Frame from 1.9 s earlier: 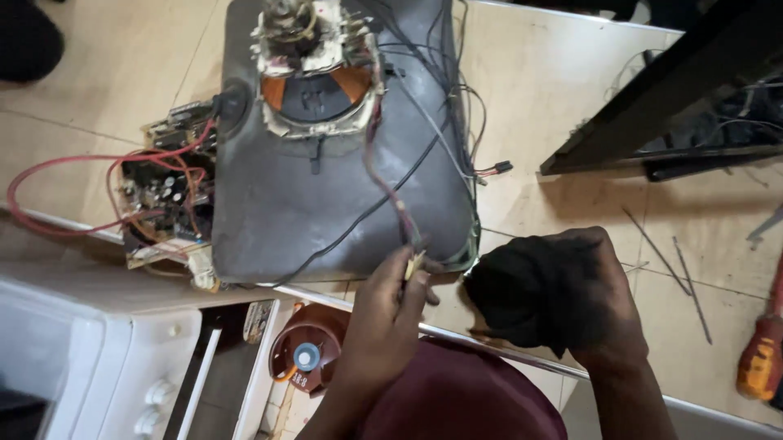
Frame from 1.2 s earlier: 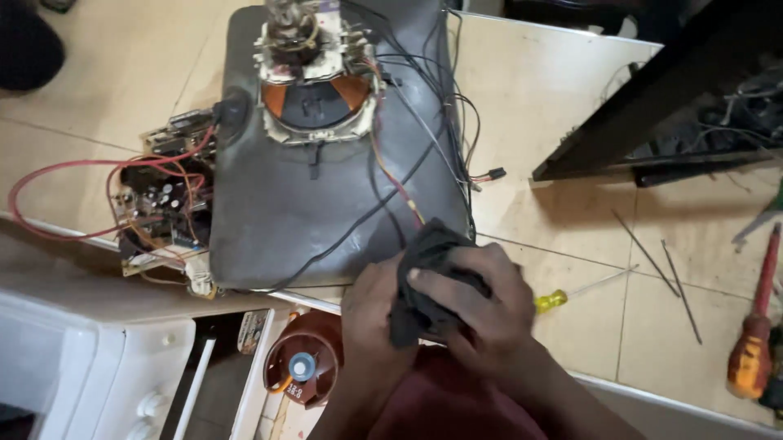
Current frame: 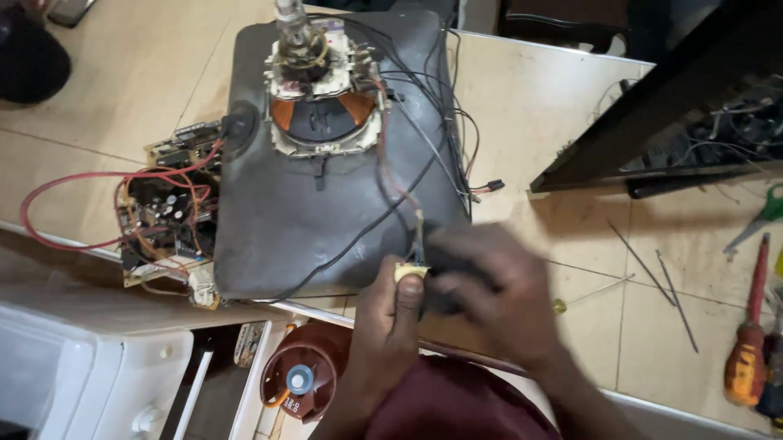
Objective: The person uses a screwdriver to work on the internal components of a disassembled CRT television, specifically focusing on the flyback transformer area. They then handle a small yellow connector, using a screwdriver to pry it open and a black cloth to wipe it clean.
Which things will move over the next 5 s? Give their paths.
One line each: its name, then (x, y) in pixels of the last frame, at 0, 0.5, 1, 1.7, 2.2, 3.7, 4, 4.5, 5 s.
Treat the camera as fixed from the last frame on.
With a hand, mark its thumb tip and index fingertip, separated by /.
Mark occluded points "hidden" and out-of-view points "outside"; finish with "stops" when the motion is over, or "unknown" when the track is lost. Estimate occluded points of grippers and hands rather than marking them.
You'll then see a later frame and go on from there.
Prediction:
black cloth: (455, 275) (448, 258) (499, 261) (398, 255) (476, 369) (595, 250) (556, 253) (616, 284) (660, 280)
small yellow connector with wires: (410, 273) (391, 271) (404, 273) (368, 280) (377, 266) (480, 200) stops
left hand: (407, 280)/(419, 283) (390, 276)/(407, 273) (387, 290)/(402, 248) (360, 288)/(361, 254) (383, 277)/(401, 268) (570, 311)/(544, 236) (491, 217)/(503, 199) (496, 225)/(518, 230) (610, 326)/(601, 285)
right hand: (444, 284)/(445, 237) (431, 320)/(414, 285) (484, 287)/(490, 238) (387, 322)/(376, 289) (500, 407)/(473, 367) (613, 276)/(673, 205) (599, 308)/(658, 217) (758, 287)/(756, 250) (708, 325)/(756, 201)

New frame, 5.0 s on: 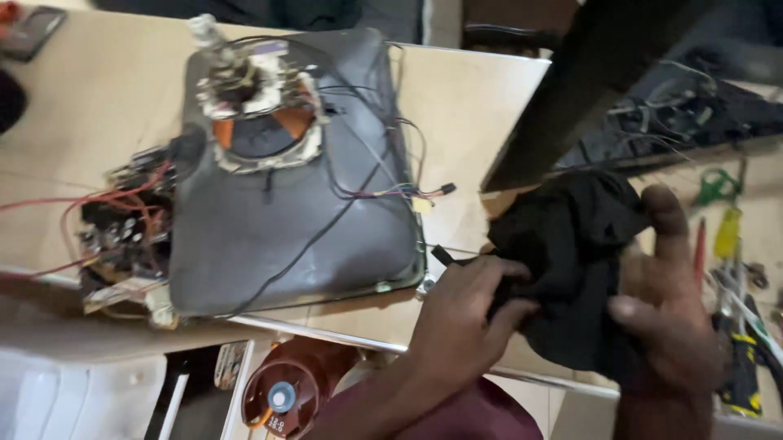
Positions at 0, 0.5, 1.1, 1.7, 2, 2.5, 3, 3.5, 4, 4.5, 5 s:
black cloth: (573, 269) (501, 282) (514, 283) (423, 250) (390, 247) (424, 269) (409, 271) (394, 297) (401, 289) (407, 272) (412, 248)
small yellow connector with wires: (422, 205) (422, 205) (427, 209) (370, 228) (360, 245) (350, 253) (348, 271) (348, 283) (363, 270) (378, 268) (382, 250)
left hand: (531, 315)/(523, 277) (539, 334)/(542, 310) (419, 213)/(425, 202) (361, 234)/(368, 225) (354, 243)/(364, 228) (337, 257)/(342, 242) (339, 273)/(340, 258) (333, 285)/(345, 257) (335, 270)/(361, 258) (367, 252)/(382, 251) (370, 250)/(387, 239)
right hand: (615, 307)/(650, 193) (527, 337)/(555, 252) (569, 284)/(555, 249) (423, 250)/(427, 239) (376, 256)/(382, 225) (395, 274)/(389, 244) (374, 288)/(358, 266) (367, 284)/(362, 275) (374, 277)/(379, 265) (392, 269)/(386, 248) (390, 272)/(377, 255)

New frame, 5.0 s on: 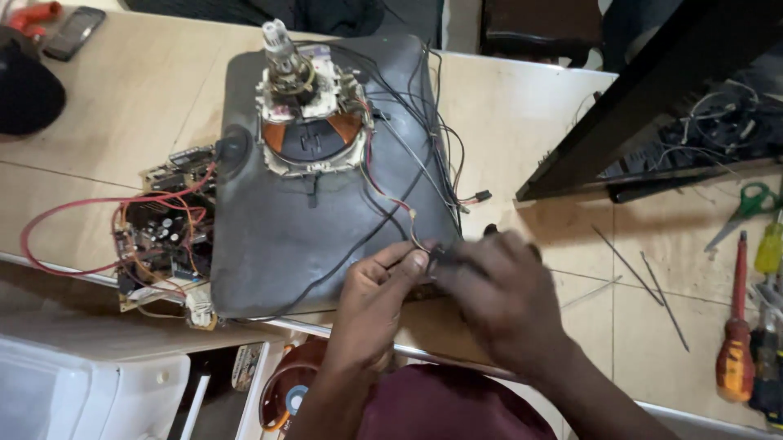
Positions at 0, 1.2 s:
black cloth: (471, 263) (479, 298)
small yellow connector with wires: (432, 262) (450, 269)
left hand: (421, 262)/(437, 251) (443, 289)/(447, 258)
right hand: (448, 288)/(433, 269) (467, 254)/(465, 268)

